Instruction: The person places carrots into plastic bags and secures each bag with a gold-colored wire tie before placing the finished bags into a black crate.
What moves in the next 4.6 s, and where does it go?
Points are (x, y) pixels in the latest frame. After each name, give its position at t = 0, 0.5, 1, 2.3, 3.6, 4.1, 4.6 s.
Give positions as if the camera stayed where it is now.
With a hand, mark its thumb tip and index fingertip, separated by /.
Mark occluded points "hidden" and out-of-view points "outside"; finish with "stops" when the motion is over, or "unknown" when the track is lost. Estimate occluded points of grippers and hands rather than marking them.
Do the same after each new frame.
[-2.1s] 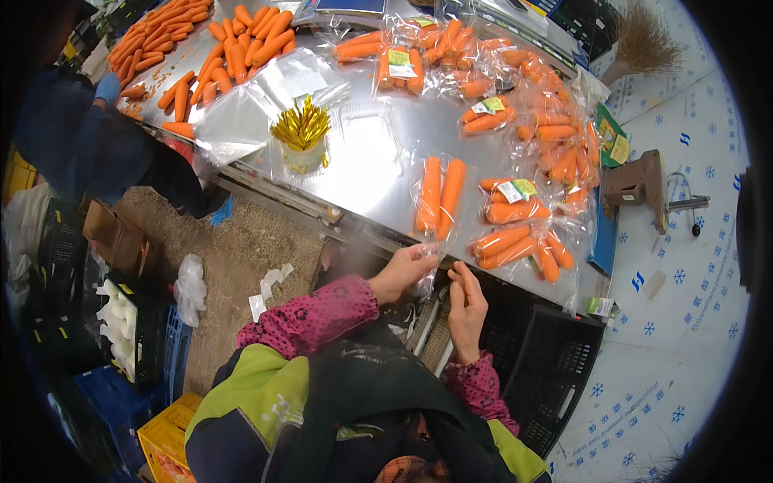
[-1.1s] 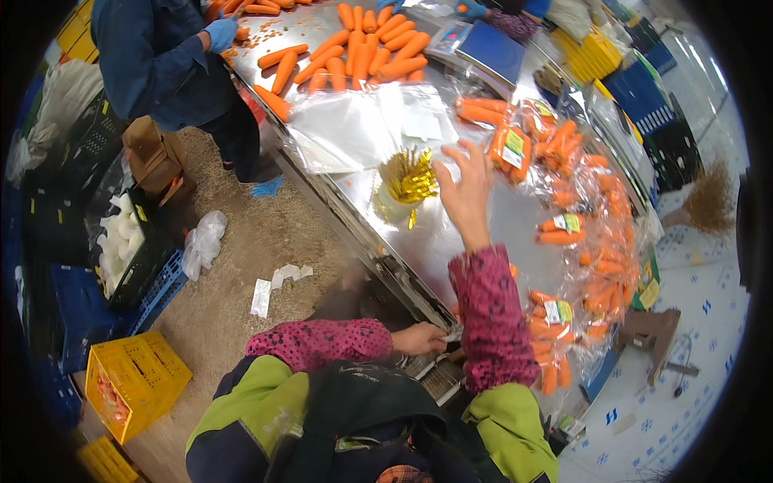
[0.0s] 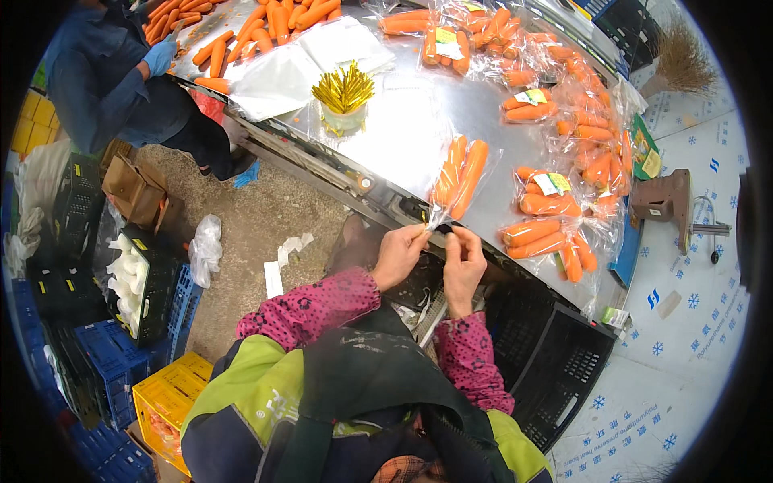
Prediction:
clear bag of carrots: (459, 178) (463, 176) (470, 189) (527, 201) stops
bag of carrots with green label: (528, 106) (528, 106) (528, 106) (523, 97) (463, 178) (477, 163) (477, 161)
gold wire tie: (437, 229) (444, 217) (460, 253) hidden hidden hidden hidden
left hand: (426, 236)/(430, 232) (443, 228)/(433, 244) (463, 253)/(473, 258) (465, 175)/(490, 208) (443, 239)/(439, 239) (438, 237)/(434, 233) (442, 236)/(435, 240)
right hand: (451, 237)/(455, 230) (456, 236)/(446, 226) (452, 264)/(455, 264) (548, 140)/(551, 134) (422, 260)/(420, 265) (394, 101)/(394, 101) (413, 96)/(415, 101)

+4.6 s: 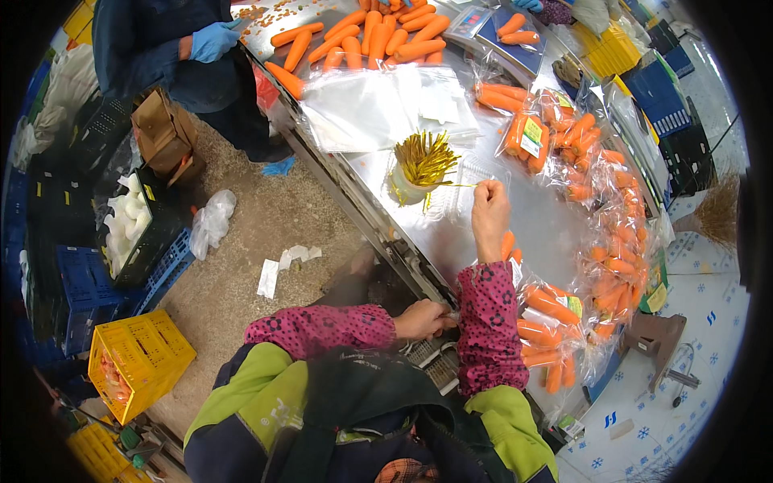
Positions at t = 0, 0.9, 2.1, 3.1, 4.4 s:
clear bag of carrots: (543, 319) (543, 319) (543, 319) (543, 319) (577, 367)
bag of carrots with green label: (511, 260) (490, 274) (503, 290) (495, 282) (609, 371)
bag of carrots with green label: (564, 301) (564, 301) (564, 301) (564, 301) (577, 365)
clear bag of carrots: (541, 355) (541, 355) (541, 355) (541, 355) (577, 374)
small clear bag of carrots: (560, 372) (560, 372) (560, 372) (560, 372) (607, 389)
gold wire tie: (459, 185) (440, 310) (472, 320) (464, 334) hidden
left hand: (456, 323)/(447, 321) (440, 311)/(446, 313) (473, 311)/(473, 330) (478, 332)/(466, 340) (605, 372)/(619, 375)
right hand: (483, 186)/(482, 189) (447, 316)/(446, 316) (458, 339)/(461, 336) (464, 344)/(458, 341) (599, 396)/(612, 390)

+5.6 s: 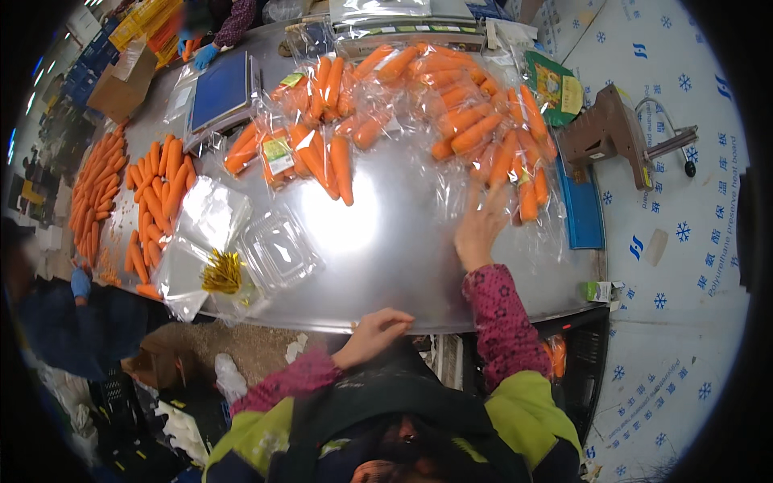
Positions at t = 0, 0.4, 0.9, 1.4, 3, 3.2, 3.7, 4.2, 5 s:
bag of carrots with green label: (469, 128) (465, 126) (450, 164) (382, 280) (339, 284) (343, 289) (343, 291) (349, 281) (337, 290)
gold wire tie: hidden hidden hidden hidden hidden hidden (275, 263) (351, 337) (328, 335)
left hand: (405, 327)/(412, 321) (332, 329)/(339, 325) (345, 341)/(349, 336) (369, 343)/(383, 342) (366, 333)/(361, 335) (366, 329)/(365, 332) (356, 332)/(362, 336) (340, 331)/(354, 343) (334, 337)/(336, 349)
right hand: (476, 218)/(487, 188) (457, 171)/(435, 150) (454, 218)/(449, 215) (406, 332)/(399, 326) (324, 275)/(316, 261) (298, 267)/(296, 256) (290, 256)/(299, 254) (355, 334)/(353, 337) (341, 342)/(333, 340)

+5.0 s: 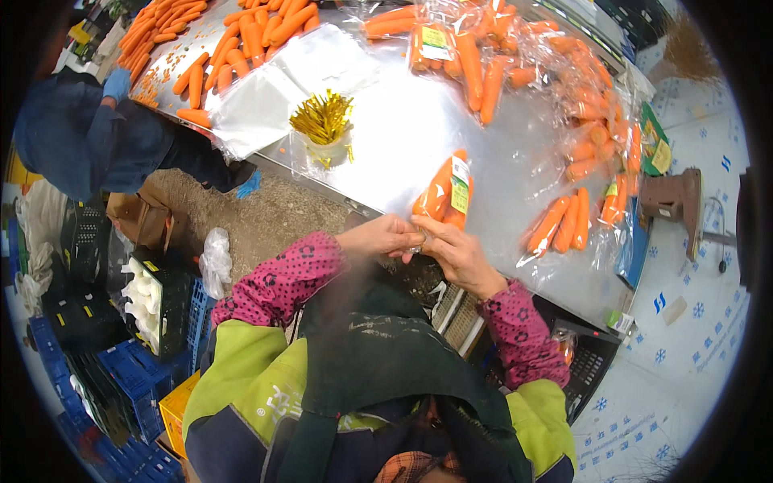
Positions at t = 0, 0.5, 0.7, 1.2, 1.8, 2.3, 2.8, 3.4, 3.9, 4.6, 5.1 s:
bag of carrots with green label: (446, 193) (450, 206) (449, 207) (488, 192) (593, 261) stops
clear bag of three carrots: (560, 222) (560, 222) (560, 222) (560, 222) (563, 231) (532, 204) (472, 184) (467, 187) (473, 170) (465, 177) (457, 181)
gold wire tie: (418, 235) (458, 269) hidden hidden hidden hidden hidden hidden hidden hidden hidden
gold wire tie: hidden hidden hidden hidden hidden hidden hidden hidden hidden (409, 140) (425, 247)
left hand: (420, 241)/(413, 257) (452, 271)/(454, 269) (463, 247)/(469, 256) (466, 258)/(466, 259) (530, 256)/(522, 261) (597, 148)/(589, 157) (449, 251)/(440, 249) (451, 253)/(454, 269) (438, 256)/(434, 255) (431, 249)/(431, 255) (416, 239)/(425, 254)
right hand: (433, 248)/(429, 242) (459, 275)/(460, 275) (460, 277)/(461, 277) (554, 234)/(551, 228) (536, 298)/(565, 274) (630, 196)/(632, 181) (467, 278)/(465, 267) (442, 268)/(432, 288) (384, 125)/(385, 127) (425, 138)/(426, 141) (443, 250)/(437, 255)

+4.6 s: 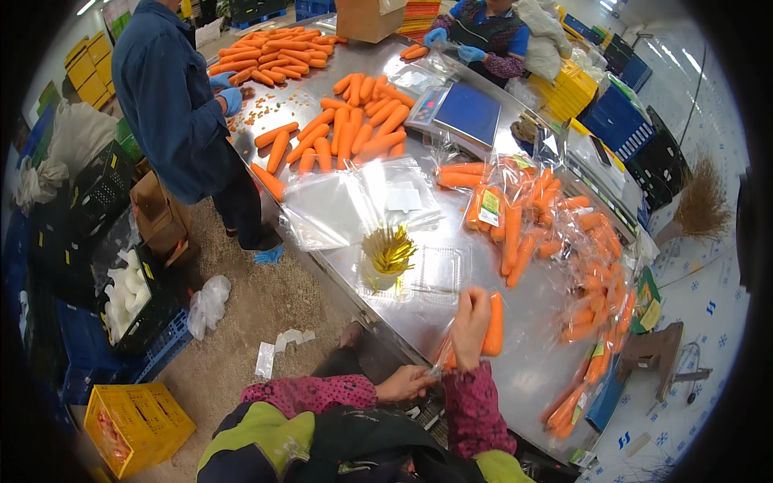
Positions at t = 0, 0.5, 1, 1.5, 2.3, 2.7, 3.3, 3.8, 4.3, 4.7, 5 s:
clear bag of three carrots: (481, 328) (477, 334) (475, 328) (476, 330) (469, 350) (474, 345) (480, 343) (515, 366) (542, 415) stops
clear bag of carrots: hidden hidden hidden hidden hidden hidden hidden (585, 324) (583, 324) (509, 335) (477, 343)
gold wire tie: (453, 291) (430, 376) (426, 368) (423, 357) (436, 387) (461, 406) hidden hidden hidden hidden hidden
left hand: (435, 379)/(433, 385) (425, 368)/(428, 382) (417, 371)/(421, 373) (413, 365)/(418, 358) (433, 388)/(422, 398) (452, 405)/(453, 400) (481, 398)/(478, 404) (449, 400)/(452, 390) (452, 374)/(454, 380) (474, 365)/(491, 394) (455, 406)/(457, 398)
right hand: (466, 293)/(466, 295) (444, 382)/(437, 386) (433, 377)/(436, 371) (426, 363)/(427, 361) (443, 391)/(439, 387) (467, 408)/(465, 409) (457, 408)/(456, 405) (561, 403)/(565, 403) (547, 340)/(544, 329) (486, 409)/(487, 397) (458, 423)/(469, 407)

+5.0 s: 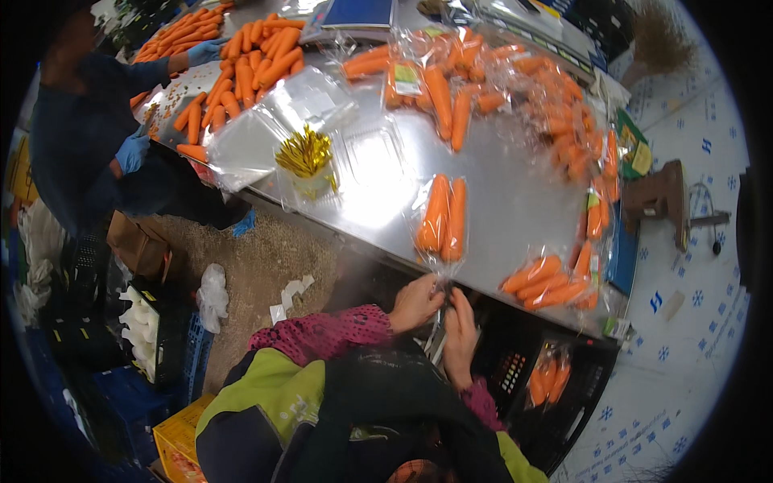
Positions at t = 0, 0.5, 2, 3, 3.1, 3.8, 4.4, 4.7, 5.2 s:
clear bag of carrots: (442, 219) (446, 229) (442, 225) (441, 226) (441, 225) (445, 228) (460, 221) (554, 255) (574, 286)
gold wire tie: hidden hidden (409, 267) (400, 268) (401, 266) (429, 288) hidden hidden hidden
left hand: (447, 297)/(446, 288) (432, 284)/(438, 291) (407, 272)/(412, 281) (399, 273)/(398, 282) (401, 271)/(399, 285) (427, 288)/(432, 286) (439, 290)/(440, 279) (416, 301)/(418, 298) (417, 271)/(424, 278)
right hand: (451, 314)/(458, 293) (429, 291)/(425, 301) (436, 262)/(436, 266) (403, 275)/(405, 271) (407, 277)/(407, 274) (431, 296)/(431, 297) (492, 253)/(493, 255) (592, 274)/(609, 269) (552, 169)/(554, 164)

